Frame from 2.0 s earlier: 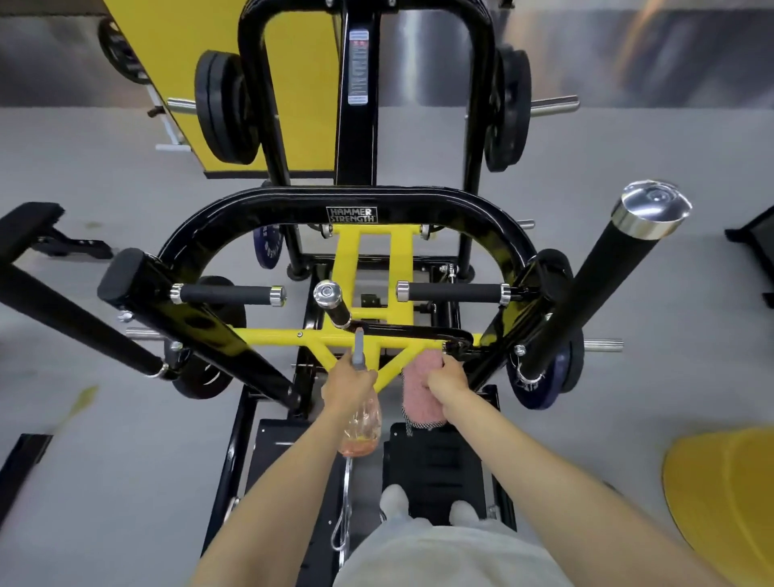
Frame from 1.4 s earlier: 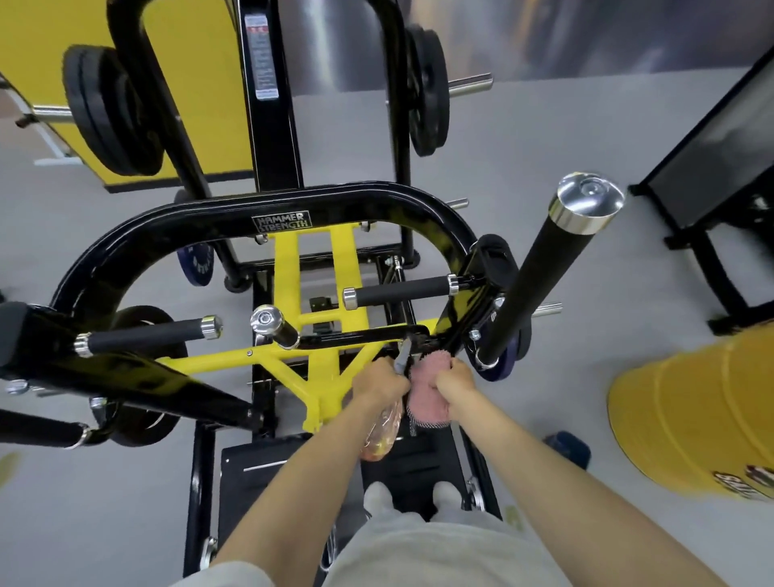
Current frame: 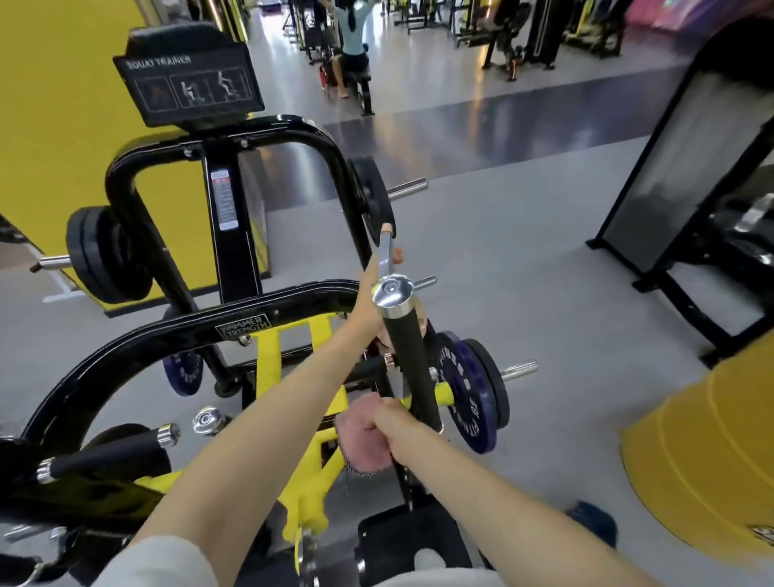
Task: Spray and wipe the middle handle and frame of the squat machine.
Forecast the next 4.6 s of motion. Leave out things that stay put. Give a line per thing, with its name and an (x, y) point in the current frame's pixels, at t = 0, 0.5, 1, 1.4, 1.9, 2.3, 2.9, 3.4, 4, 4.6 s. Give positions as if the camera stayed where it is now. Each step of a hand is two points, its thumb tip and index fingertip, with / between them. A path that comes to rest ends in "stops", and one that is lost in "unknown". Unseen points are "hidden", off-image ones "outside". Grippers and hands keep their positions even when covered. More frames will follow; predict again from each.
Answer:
pink cleaning cloth: hidden (371, 426) (362, 422) (275, 407) (167, 408) (226, 415) (196, 408) (225, 393) (198, 414) (189, 430)

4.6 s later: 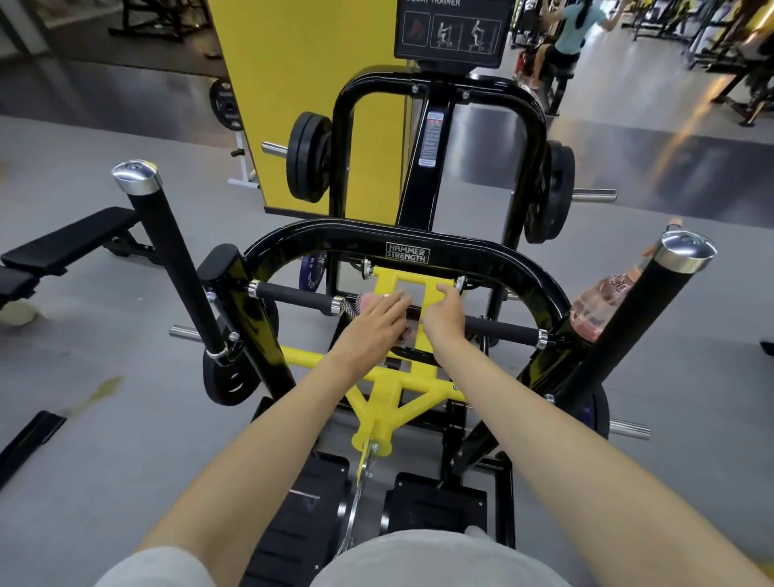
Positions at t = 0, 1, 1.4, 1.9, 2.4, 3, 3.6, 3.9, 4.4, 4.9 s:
pink cleaning cloth: (369, 305) (364, 320) (378, 332) (370, 351) (373, 326) (365, 309) (368, 327) (368, 324) (373, 305) (377, 343)
left hand: (379, 335)/(392, 326) (360, 301)/(365, 298) (372, 316)/(382, 308) (369, 334)/(372, 339) (374, 308)/(380, 304) (375, 297)/(382, 298) (384, 315)/(385, 318) (391, 316)/(391, 317) (388, 295)/(395, 298) (373, 341)/(374, 324)
right hand: (433, 313)/(436, 286) (382, 306)/(391, 301) (381, 307)/(393, 304) (381, 307)/(392, 302) (381, 306)/(393, 302) (379, 308)/(402, 303) (380, 307)/(404, 303) (380, 308)/(402, 307) (379, 309)/(410, 312) (377, 311)/(400, 322)

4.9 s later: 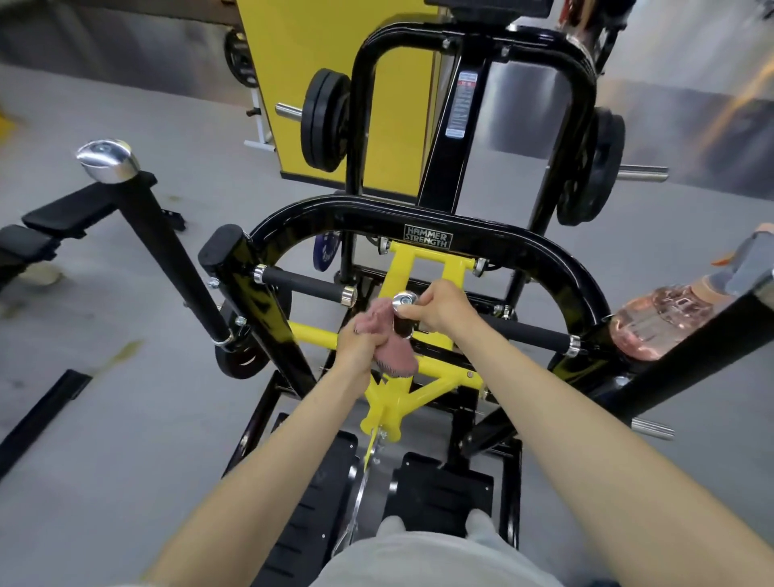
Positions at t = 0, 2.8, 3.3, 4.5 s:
pink cleaning cloth: (389, 341) (417, 352) (407, 340) (391, 375)
left hand: (386, 339)/(387, 320) (405, 264)/(408, 283) (404, 261)/(409, 279) (411, 363)/(410, 359)
right hand: (391, 308)/(415, 321) (411, 326)/(411, 325) (422, 326)/(416, 321) (406, 385)/(385, 371)

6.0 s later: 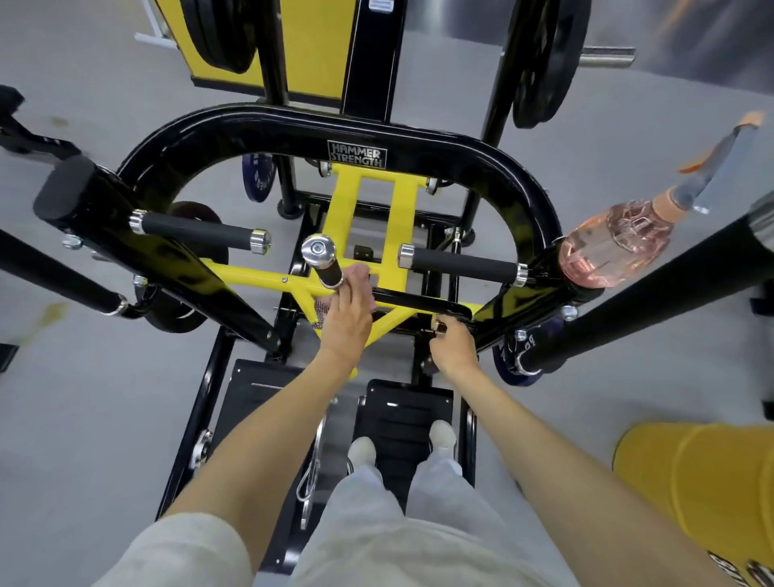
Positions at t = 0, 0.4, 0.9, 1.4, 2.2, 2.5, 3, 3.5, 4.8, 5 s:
pink cleaning cloth: (353, 288) (397, 302) (445, 317) (435, 291) (333, 296) (324, 313) (330, 298) (377, 308) (348, 306) (338, 303)
right hand: (438, 340)/(440, 314) (465, 346)/(470, 319) (485, 338)/(484, 323) (460, 338)/(467, 299) (434, 331)/(448, 292) (419, 329)/(431, 293) (426, 334)/(439, 298) (457, 338)/(464, 296) (445, 348)/(449, 313) (427, 350)/(432, 315)

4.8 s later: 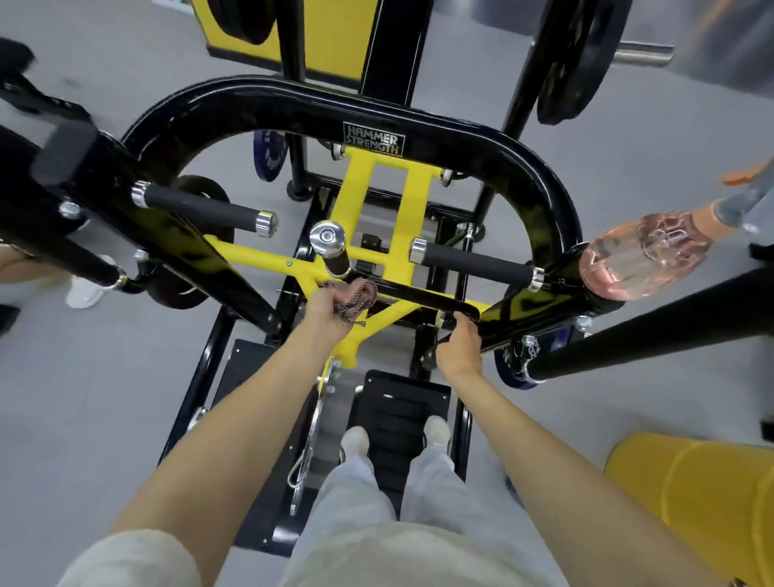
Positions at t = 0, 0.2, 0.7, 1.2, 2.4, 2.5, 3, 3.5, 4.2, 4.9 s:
pink cleaning cloth: (354, 298) (344, 294) (403, 312) (483, 322) (460, 317) (457, 324) (468, 327) (460, 327) (474, 331) (555, 255)
left hand: (347, 308)/(350, 289) (335, 303)/(339, 283) (396, 314)/(405, 311) (461, 328)/(495, 300) (460, 334)/(476, 320) (443, 340)/(456, 331) (465, 330)/(475, 317) (469, 340)/(462, 324) (476, 337)/(480, 320) (582, 259)/(575, 232)
right hand: (451, 348)/(458, 312) (432, 349)/(440, 312) (451, 355)/(460, 328) (496, 381)/(492, 369) (511, 361)/(524, 368) (509, 360)/(522, 366) (508, 360)/(518, 356) (508, 359)/(521, 360) (523, 389)/(522, 369) (696, 275)/(773, 229)

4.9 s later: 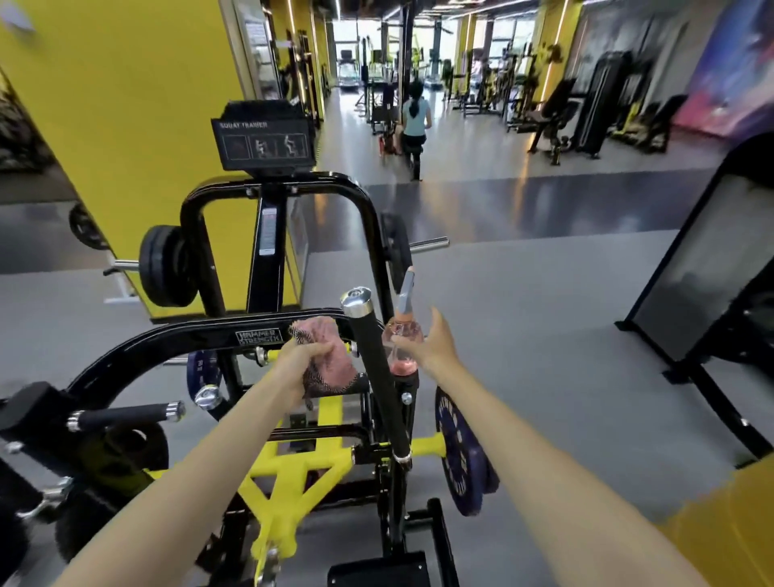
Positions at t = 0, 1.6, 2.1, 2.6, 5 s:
pink translucent spray bottle: (403, 336) (455, 384) (457, 438) (461, 449) (443, 431)
pink cleaning cloth: (324, 355) (346, 340) (352, 370) (405, 346) (372, 368)
left hand: (334, 351)/(333, 341) (358, 335)/(362, 332) (375, 338)/(373, 345) (394, 344)/(401, 340) (372, 380)/(383, 384)
right hand: (392, 340)/(429, 310) (436, 353)/(425, 339) (427, 399)/(423, 384) (435, 412)/(437, 386) (429, 400)/(436, 391)

